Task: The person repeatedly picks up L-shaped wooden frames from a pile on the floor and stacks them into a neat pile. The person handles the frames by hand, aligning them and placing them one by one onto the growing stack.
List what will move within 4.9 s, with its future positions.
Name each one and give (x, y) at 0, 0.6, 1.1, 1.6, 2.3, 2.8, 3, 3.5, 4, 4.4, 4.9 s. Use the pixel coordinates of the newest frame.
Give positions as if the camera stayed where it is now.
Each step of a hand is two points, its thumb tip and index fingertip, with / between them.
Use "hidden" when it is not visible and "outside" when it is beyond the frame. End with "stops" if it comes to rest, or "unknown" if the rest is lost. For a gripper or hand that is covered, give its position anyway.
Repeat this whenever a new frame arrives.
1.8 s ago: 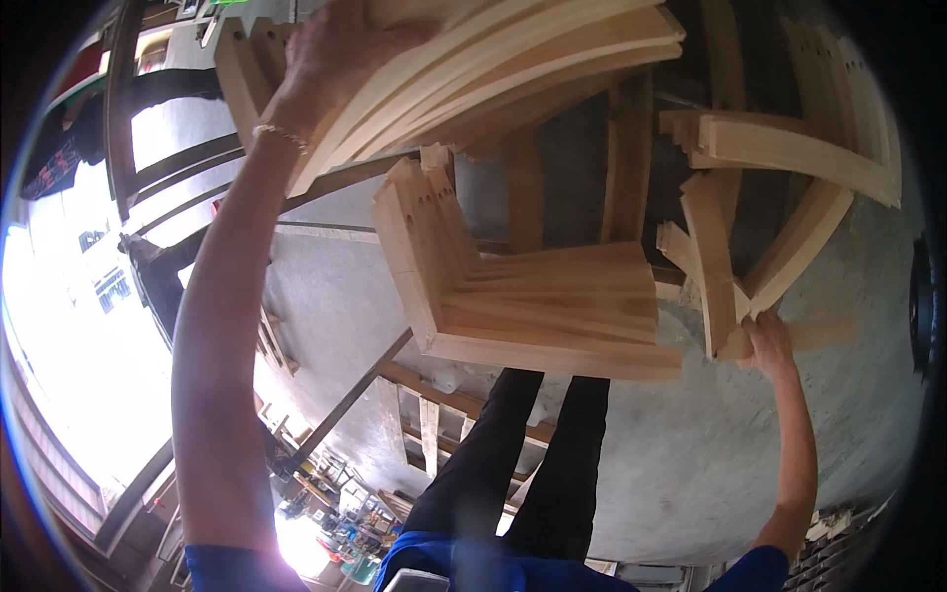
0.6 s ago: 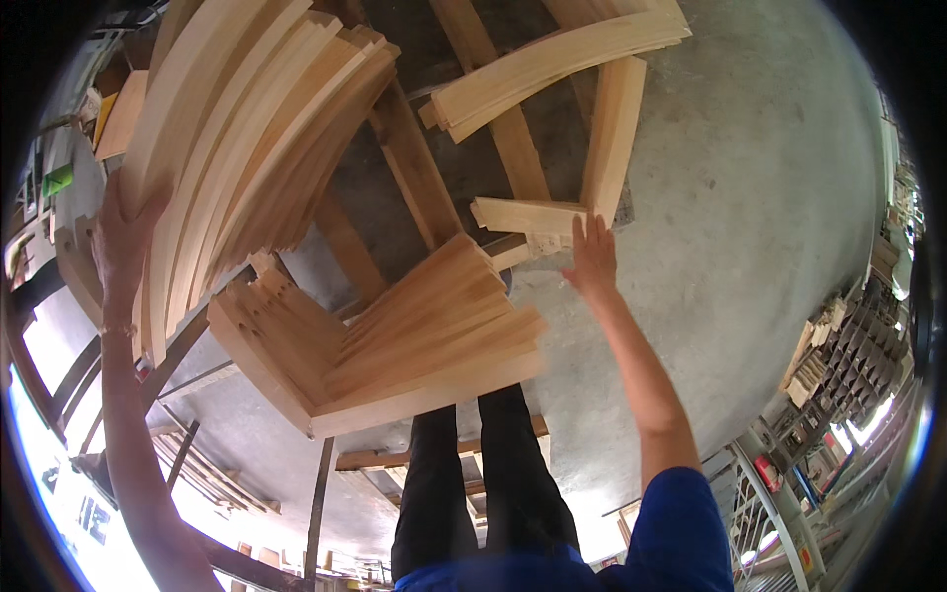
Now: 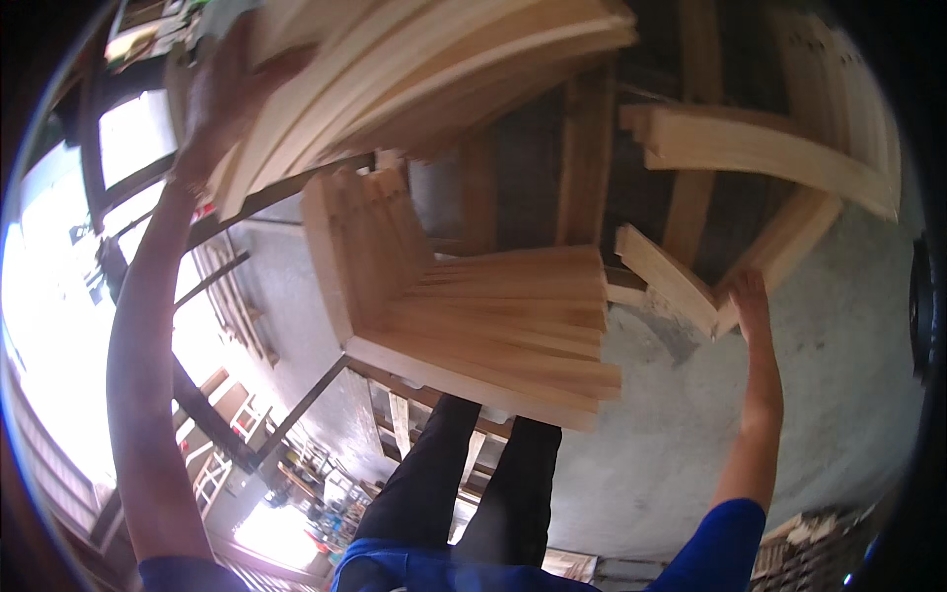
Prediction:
L-shaped wooden frame: (762, 266) (666, 455) (389, 447) (381, 448) (409, 361) (393, 371) (399, 369) (427, 377) stops
L-shaped wooden frame: hidden (745, 277) (745, 277) (745, 277) (745, 277) (745, 277) (745, 277) (745, 277) (745, 277) (745, 277) (741, 376)
left hand: (303, 54)/(251, 12) (332, 72)/(301, 26) (382, 146)/(291, 66) (371, 363)/(347, 324) (370, 301)/(338, 267) (357, 305)/(330, 274) (365, 304)/(338, 272) (386, 314)/(342, 278) (482, 335)/(480, 318) (469, 339)/(472, 323) (467, 348)/(468, 334)
right hand: (735, 295)/(730, 278) (641, 429)/(662, 391) (467, 455)/(482, 425) (436, 440)/(422, 400) (548, 388)/(590, 370) (622, 352)/(603, 341) (633, 356)/(615, 340) (636, 363)/(625, 351) (639, 363)/(652, 342) (717, 291)/(709, 266) (709, 399)/(702, 389)

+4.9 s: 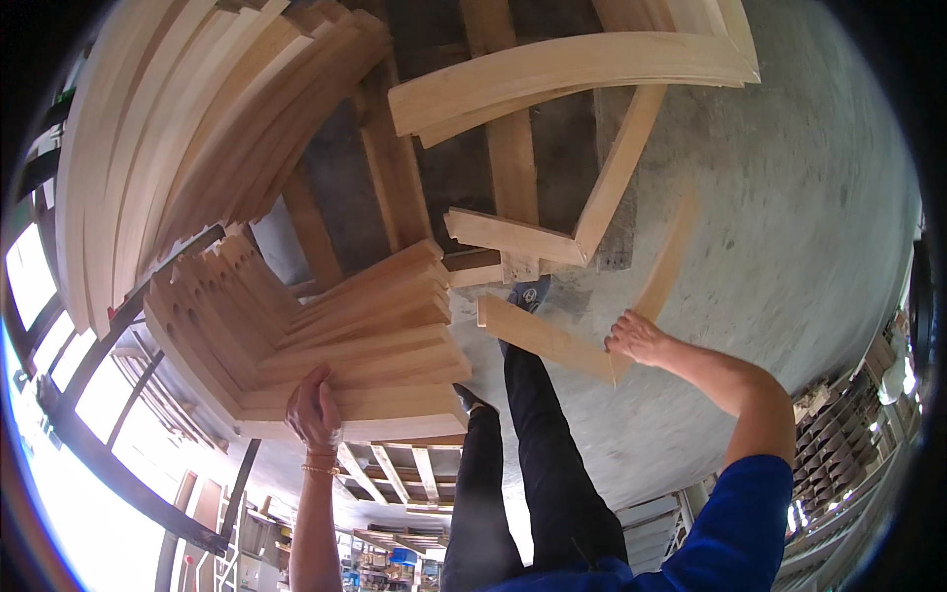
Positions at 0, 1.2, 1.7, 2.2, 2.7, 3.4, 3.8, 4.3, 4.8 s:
L-shaped wooden frame: (644, 311) (601, 228) (610, 234) stops
L-shaped wooden frame: (629, 56) (629, 56) (629, 56) (663, 105) (736, 297) (92, 388) (84, 226) (123, 183) (129, 172)
left hand: (322, 383)/(323, 369) (324, 384)/(327, 374) (326, 380)/(326, 370) (343, 368)/(341, 358) (343, 367)/(342, 361) (350, 363)/(350, 359) (349, 362)/(351, 361) (353, 367)/(353, 366) (367, 362)/(365, 357)
right hand: (619, 344)/(608, 337) (540, 254)/(545, 226) (609, 186)/(654, 167) (657, 66)/(658, 71) (731, 340)/(707, 302) (177, 502)/(65, 470) (81, 245)/(33, 282) (100, 209)/(73, 196) (103, 216)/(54, 212)

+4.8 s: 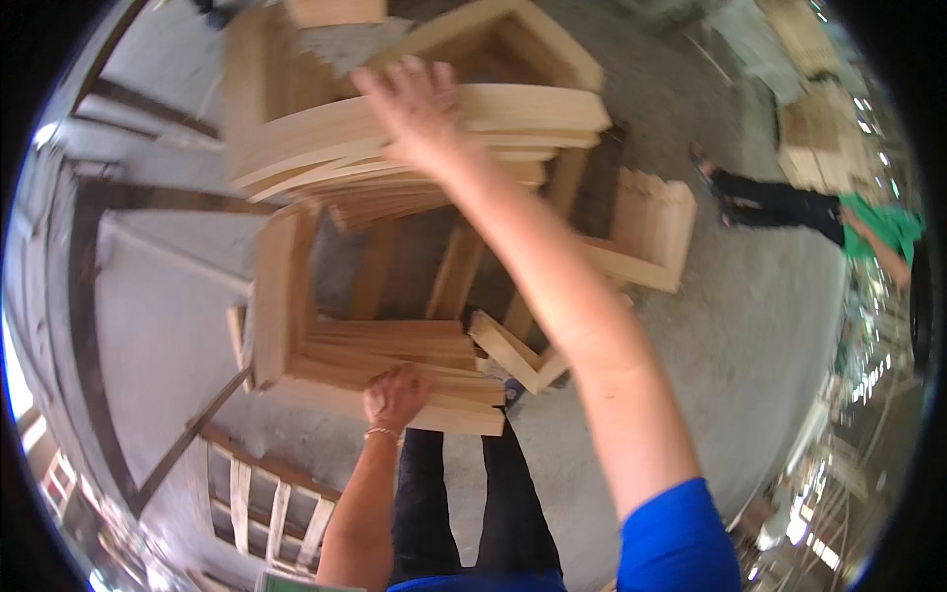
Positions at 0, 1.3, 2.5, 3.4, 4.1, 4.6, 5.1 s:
L-shaped wooden frame: (363, 126) (349, 97) hidden hidden hidden hidden hidden
L-shaped wooden frame: (629, 268) (608, 322) (355, 91) (341, 90) (341, 90) hidden hidden
L-shaped wooden frame: hidden (602, 269) (602, 269) (614, 281) (779, 294) (374, 127) (386, 75)
left hand: (418, 379)/(410, 377) (386, 378)/(378, 376) (409, 370)/(394, 374) (389, 376)/(383, 374) (400, 374)/(388, 375) stops
right hand: (381, 144)/(363, 82) (603, 313)/(604, 310) (418, 130)/(376, 71) (621, 258)/(609, 254) (699, 360)/(722, 302) (489, 167)/(450, 88) (439, 193)/(417, 158)

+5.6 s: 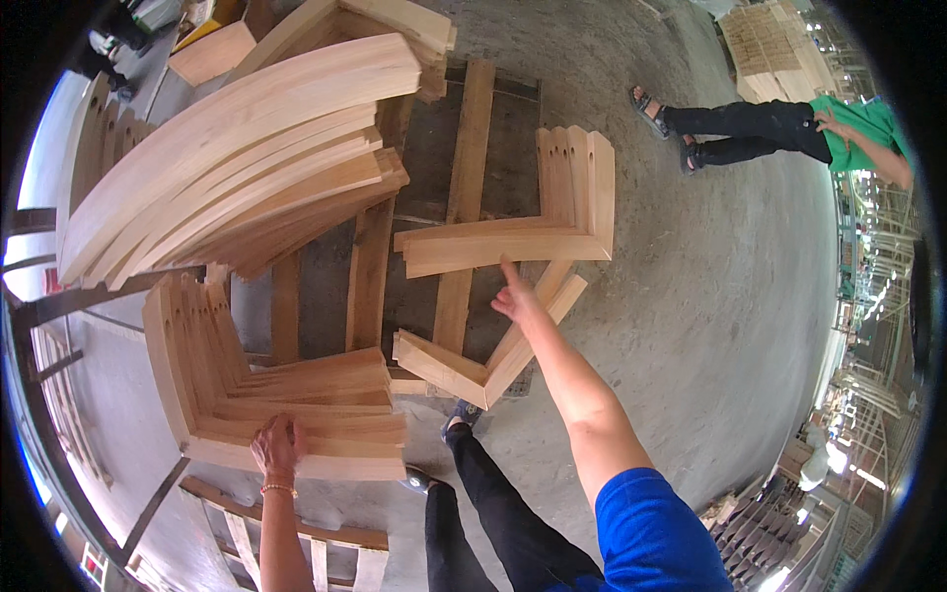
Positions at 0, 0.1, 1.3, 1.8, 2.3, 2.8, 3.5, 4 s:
L-shaped wooden frame: (540, 246) (540, 246) (534, 250) (589, 289) (563, 255) (548, 236) stops
right hand: (502, 257)/(507, 280) (520, 234)/(516, 260) (507, 233)/(502, 238) (609, 259)/(588, 251) (566, 241)/(553, 237) (471, 354)/(471, 345) (458, 391)/(459, 370) (450, 386)/(466, 346)

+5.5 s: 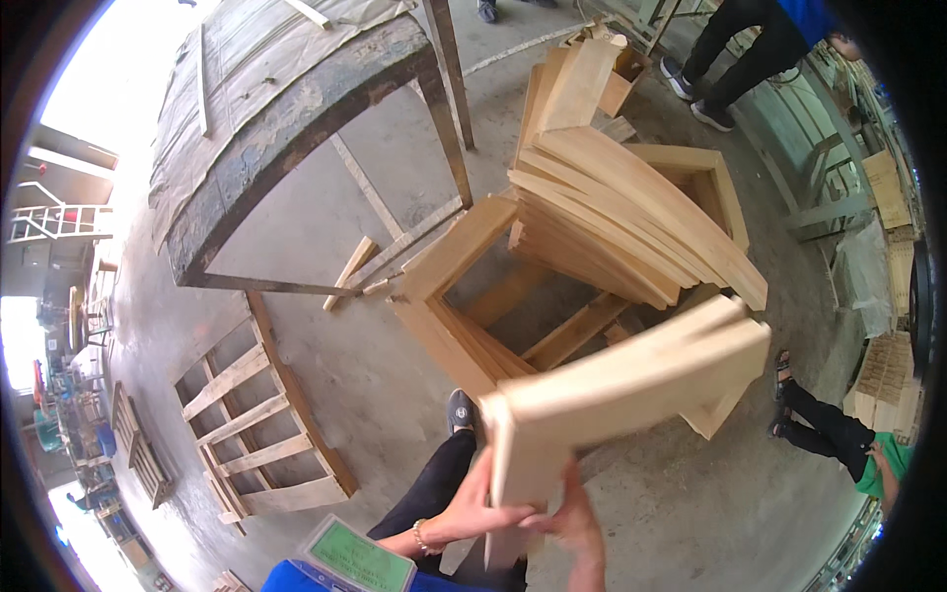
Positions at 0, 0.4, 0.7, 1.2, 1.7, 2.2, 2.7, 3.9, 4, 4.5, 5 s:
L-shaped wooden frame: (530, 451) (404, 390) (411, 351) (444, 339) (479, 389) (502, 388) (501, 398) (487, 400) stops
left hand: (530, 509)/(531, 450) (383, 395)/(423, 384) (393, 371)/(397, 360) (447, 368)/(484, 341) (435, 384)/(470, 369) (427, 376)/(474, 353) (435, 388)/(474, 371) (629, 557)/(637, 542) (637, 541)/(641, 524) (675, 413)/(640, 414) (676, 432)/(656, 434)
right hand: (525, 516)/(561, 447) (437, 490)/(464, 411) (449, 445)/(469, 374) (495, 411)/(504, 377) (499, 432)/(509, 397) (551, 438)/(570, 417) (577, 440)/(563, 432) outside/(579, 591) (595, 586)/(594, 581) (704, 440)/(713, 436) (719, 421)/(725, 421)

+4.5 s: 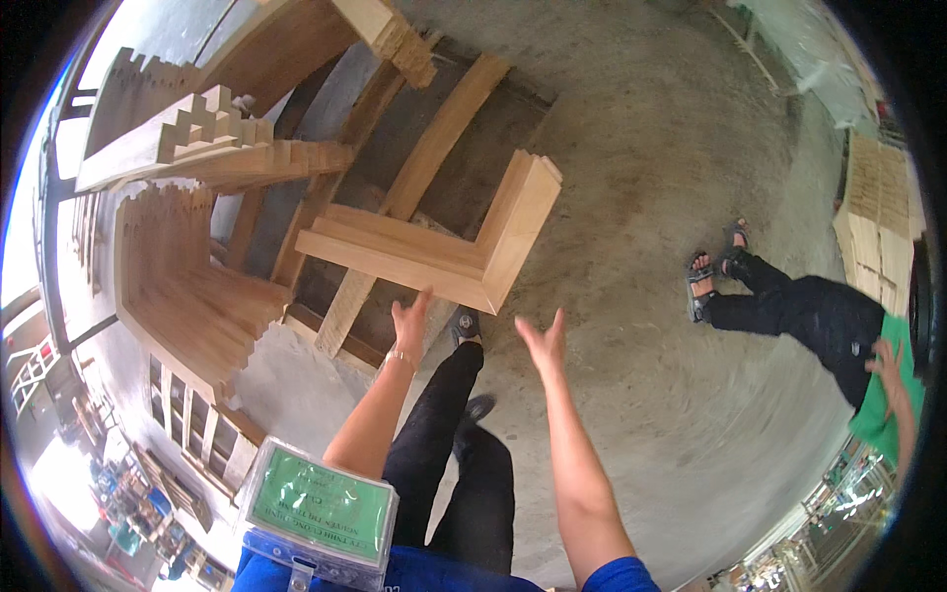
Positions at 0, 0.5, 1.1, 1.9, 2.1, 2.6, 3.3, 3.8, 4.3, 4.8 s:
L-shaped wooden frame: (436, 281) (455, 335) (456, 283) (454, 294) (461, 292) (448, 289) (460, 285) (442, 286) (444, 276) (452, 271)
bunch of L-shaped wooden frames: (436, 252) (436, 252) (436, 252) (436, 252) (436, 252) (436, 252) (451, 243) (436, 239) (437, 232) (438, 231)
left hand: (429, 288)/(401, 297) (451, 313)/(431, 319) (411, 251)/(413, 258) (406, 269)/(414, 269) (406, 271)/(414, 271) (406, 268)/(408, 273) (418, 257)/(414, 263) (406, 290)/(406, 287) (413, 268)/(414, 272) (430, 245)/(367, 259)
right hand: (516, 318)/(563, 304) (540, 282)/(575, 277) (531, 214)/(557, 210) (571, 189)/(579, 191) (579, 186)/(587, 188) (558, 195)/(571, 186) (566, 164)/(561, 175) (575, 200)/(575, 191) (578, 156)/(577, 162) (558, 186)/(577, 152)

